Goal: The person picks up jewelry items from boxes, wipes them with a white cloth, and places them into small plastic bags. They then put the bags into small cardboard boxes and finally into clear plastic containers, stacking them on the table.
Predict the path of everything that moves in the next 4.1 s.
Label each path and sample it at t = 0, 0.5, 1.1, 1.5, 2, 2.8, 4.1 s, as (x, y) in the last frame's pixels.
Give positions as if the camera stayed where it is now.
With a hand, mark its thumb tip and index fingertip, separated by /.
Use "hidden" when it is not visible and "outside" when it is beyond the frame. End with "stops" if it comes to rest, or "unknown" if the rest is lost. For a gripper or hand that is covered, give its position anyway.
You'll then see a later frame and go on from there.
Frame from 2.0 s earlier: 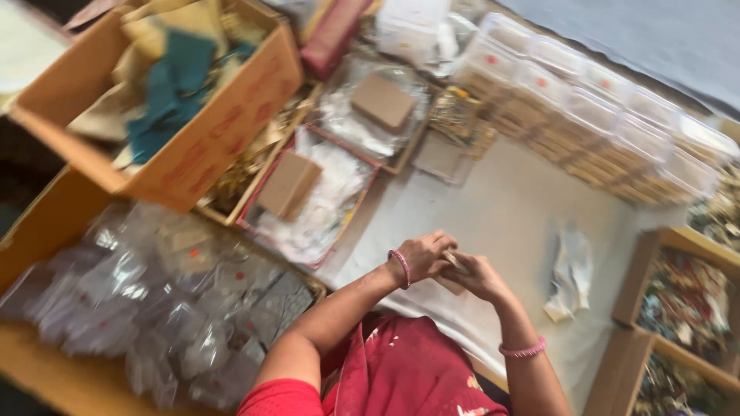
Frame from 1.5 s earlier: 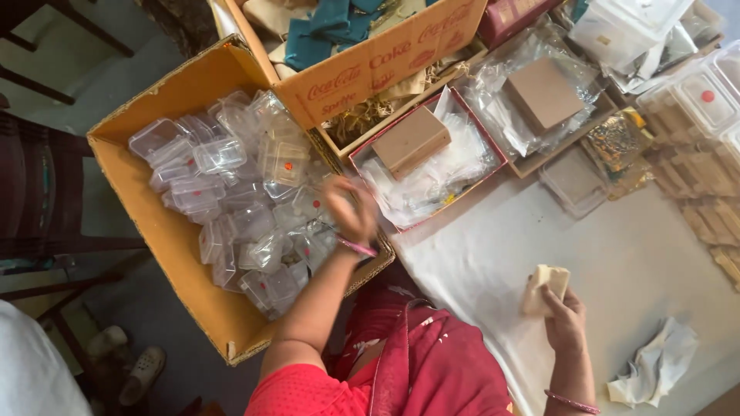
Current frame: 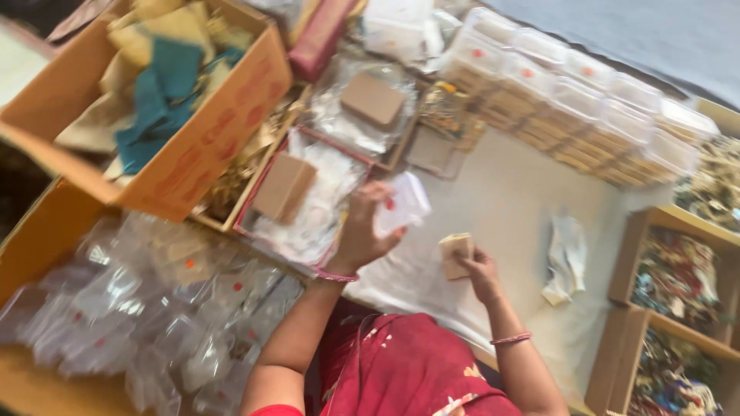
small beige cloth pouch: (457, 255) (441, 276) (439, 275) (437, 272) (444, 254) (434, 251) hidden
clear plastic container with red sticker: (401, 205) (445, 238) (437, 247) (437, 244) (435, 242) (441, 248) (439, 241)
left hand: (403, 227)/(390, 189) (441, 251)/(440, 228) (426, 268)/(436, 233) (430, 246)/(434, 232) (426, 227)/(426, 226) (423, 268)/(425, 260) (412, 276)/(413, 251)
right hand: (457, 255)/(454, 246) (450, 285)/(445, 272) (448, 283)/(444, 270) (446, 281)/(442, 268) (454, 263)/(449, 252) (431, 273)/(433, 263) (435, 281)/(444, 269)

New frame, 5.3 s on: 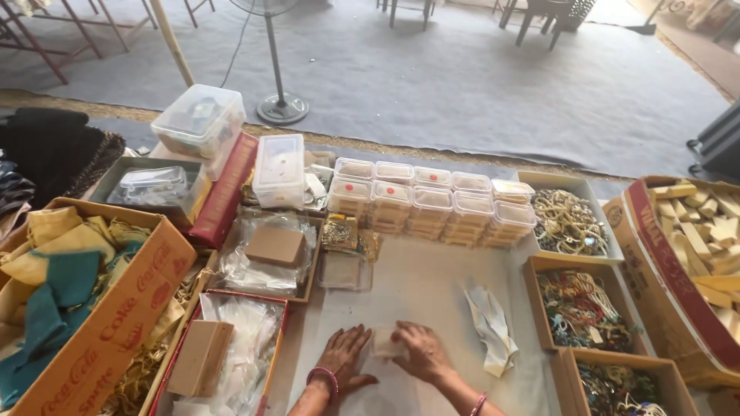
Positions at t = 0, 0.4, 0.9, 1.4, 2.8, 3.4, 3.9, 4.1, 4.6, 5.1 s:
clear plastic container with red sticker: (387, 342) (394, 237) (355, 154) stops
cream bead necklace: hidden hidden hidden hidden hidden hidden (631, 346) (672, 340) (595, 312) (421, 332)
left hand: (376, 381)/(367, 328) (377, 374)/(371, 330) (373, 327)/(373, 317) (363, 345)/(366, 332) (371, 350)/(364, 321) (370, 350)/(363, 322) (371, 351)/(363, 323) (371, 352)/(363, 323) (407, 349)/(402, 326) (418, 336)/(415, 330)
right hand: (393, 358)/(396, 336) (403, 257)/(407, 232) (364, 169)/(365, 152) (356, 183)/(365, 154) (596, 347)/(596, 338) (589, 350)/(591, 344) (659, 348)/(661, 345) (710, 336)/(712, 333) (597, 309)/(597, 294) (567, 319)/(564, 304)

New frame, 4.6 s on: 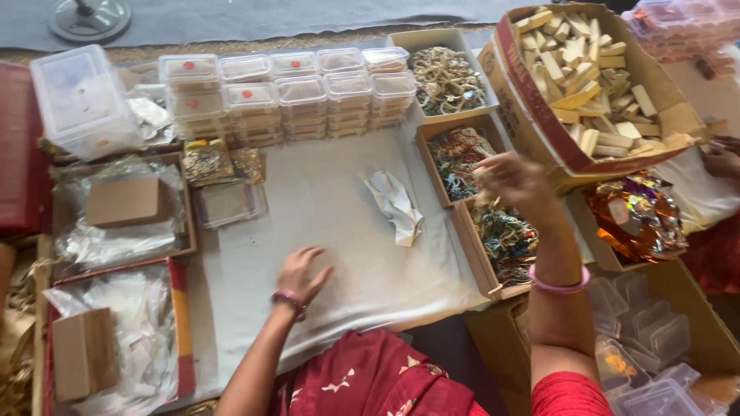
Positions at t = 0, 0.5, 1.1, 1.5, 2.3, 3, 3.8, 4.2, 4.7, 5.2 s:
white wiping cloth: (394, 206) (394, 206) (394, 206) (394, 206) (317, 268) (309, 261) (348, 229) (303, 247) (312, 259) (312, 240)
cream bead necklace: (483, 185) (342, 248) (327, 255) (359, 264) (364, 265) (368, 266) (324, 254) (348, 240) (350, 245) (361, 241)
dark green bead necklace: hidden (470, 228) (470, 231) (508, 207) hidden hidden hidden hidden hidden hidden
left hand: (329, 270)/(319, 250) (339, 253)/(335, 248) (315, 264)/(313, 261) (335, 251)/(335, 238) (296, 268)/(296, 264) (298, 270)/(292, 265) (294, 267)/(291, 267) (296, 268)/(293, 267) (297, 268)/(291, 268) (315, 268)/(314, 262)
right hand: (485, 182)/(483, 168) (463, 197)/(459, 183) (464, 237)/(468, 214) (508, 212)/(524, 196) (354, 285)/(334, 275) (344, 277)/(325, 268) (370, 243)/(360, 234) (341, 258)/(316, 245) (353, 267)/(335, 255) (355, 253)/(338, 240)

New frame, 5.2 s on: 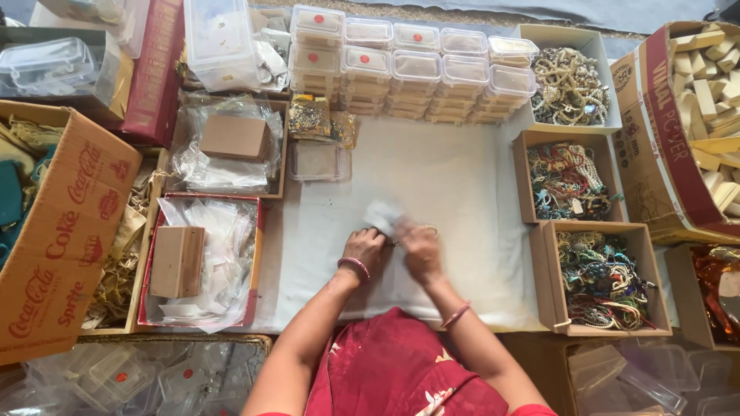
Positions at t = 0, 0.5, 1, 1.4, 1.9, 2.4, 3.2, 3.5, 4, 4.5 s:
white wiping cloth: (385, 217) (419, 200) (427, 200) (387, 214) (369, 221) (474, 208) (367, 199) (379, 206) (366, 217) (472, 212)
cream bead necklace: (430, 231) (394, 246) (388, 234) (368, 233) (349, 236) (383, 227) (366, 236) (368, 240) (371, 239) (382, 237)
left hand: (379, 245)/(379, 239) (364, 236)/(357, 232) (348, 241)/(346, 236) (346, 237)/(341, 232) (410, 272)/(407, 246) (363, 260)/(360, 255) (352, 271)/(349, 260) (345, 266)/(347, 261) (348, 268)/(347, 264) (358, 252)/(357, 248)
right hand: (421, 241)/(407, 224) (437, 239)/(421, 216) (444, 226)/(430, 212) (418, 236)/(400, 219) (403, 234)/(388, 224) (429, 227)/(423, 206) (397, 233)/(381, 219) (409, 232)/(385, 217) (392, 237)/(373, 222) (402, 242)/(399, 217)

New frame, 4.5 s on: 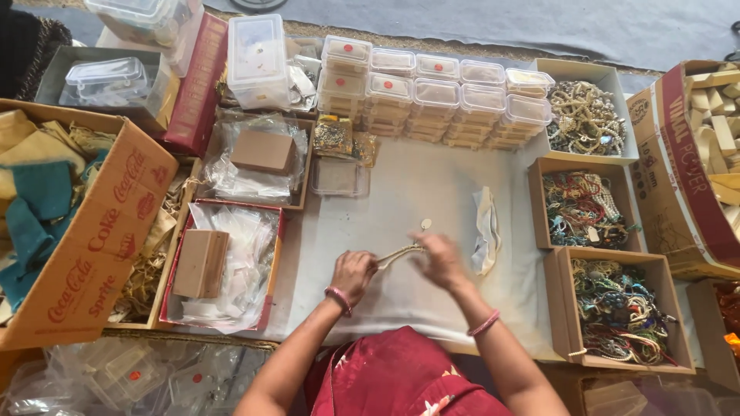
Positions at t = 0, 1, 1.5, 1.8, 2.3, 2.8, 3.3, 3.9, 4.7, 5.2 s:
cream bead necklace: (398, 253) (397, 245) (399, 257) (395, 247) (396, 248) (395, 247) (412, 252) (397, 267) (418, 266) (418, 269)
left hand: (374, 267)/(373, 263) (380, 220)/(402, 232) (396, 234)/(395, 255) (381, 225)/(396, 232) (397, 258)/(392, 254) (397, 244)/(397, 249) (415, 266)/(409, 258) (395, 267)/(389, 258) (268, 219)/(247, 214) (249, 215)/(245, 216)
right hand: (418, 258)/(415, 233) (403, 245)/(403, 242) (400, 248)/(408, 245) (405, 247)/(405, 244) (405, 247)/(405, 243) (407, 247)/(403, 238) (423, 246)/(409, 241) (399, 256)/(390, 249) (425, 257)/(418, 250) (425, 261)/(417, 253)

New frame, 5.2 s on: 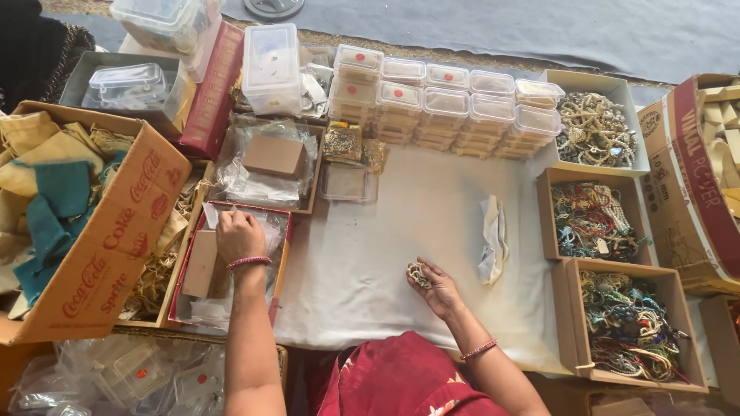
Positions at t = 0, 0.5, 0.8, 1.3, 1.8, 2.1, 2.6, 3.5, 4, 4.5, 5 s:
cream bead necklace: (419, 275) (419, 275) (417, 277) (399, 276) (404, 271) (405, 274) (410, 280) (406, 283) (407, 281) (402, 275) (405, 272)
small clear plastic bag: hidden (261, 213) (280, 220) (373, 245) (394, 251) (397, 258) (399, 259) (399, 258) (404, 273) (398, 267) (394, 268)
left hand: (252, 216)/(247, 216) (260, 213)/(259, 209) (291, 213)/(289, 209) (380, 239)/(370, 229) (379, 246)/(387, 240) (389, 251)/(389, 244) (404, 271)/(401, 255) (393, 264)/(394, 250) (407, 302)/(408, 246) (402, 282)/(398, 256) (391, 268)/(394, 252)
right hand: (426, 267)/(418, 258) (426, 267)/(418, 259) (422, 268)/(415, 260) (404, 265)/(395, 257) (418, 246)/(399, 252) (406, 259)/(399, 258) (407, 260)/(401, 264) (401, 264)/(398, 268) (403, 261)/(398, 263) (400, 263)/(400, 265) (406, 260)/(404, 260)

